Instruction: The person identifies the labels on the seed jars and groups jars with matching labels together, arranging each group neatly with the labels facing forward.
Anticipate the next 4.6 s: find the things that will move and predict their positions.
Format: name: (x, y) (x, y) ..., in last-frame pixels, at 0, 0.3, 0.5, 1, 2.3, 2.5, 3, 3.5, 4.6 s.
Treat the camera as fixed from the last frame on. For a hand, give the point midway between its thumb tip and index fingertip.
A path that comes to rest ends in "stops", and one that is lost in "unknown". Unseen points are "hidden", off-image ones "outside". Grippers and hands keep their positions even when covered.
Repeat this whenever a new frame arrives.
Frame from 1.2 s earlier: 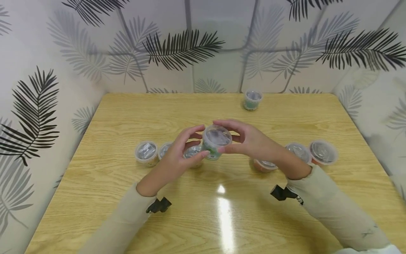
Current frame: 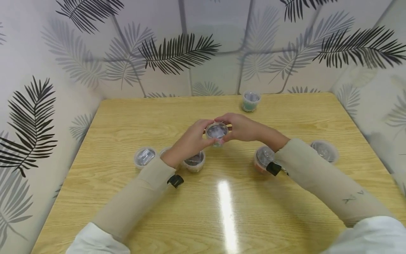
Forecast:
small seed jar with teal label: (251, 102) (251, 102) (251, 102) (251, 102) (251, 102) (248, 103) (248, 103) (249, 104) (234, 133)
right hand: (217, 130) (217, 132) (218, 132) (218, 132) (247, 96) (245, 96) (245, 98) (246, 98) (242, 122)

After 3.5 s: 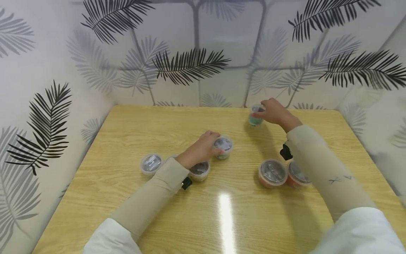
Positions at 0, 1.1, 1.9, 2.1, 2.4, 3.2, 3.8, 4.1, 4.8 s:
small seed jar with teal label: (256, 116) (243, 142) (244, 151) (245, 151) (246, 152) (246, 143) (252, 135) (251, 136) (248, 143)
left hand: (222, 141) (229, 145) (233, 156) (234, 156) (235, 153) (239, 142) (244, 130) (246, 131) (245, 137)
right hand: (253, 110) (250, 133) (253, 139) (253, 139) (252, 141) (249, 135) (251, 130) (250, 131) (246, 137)

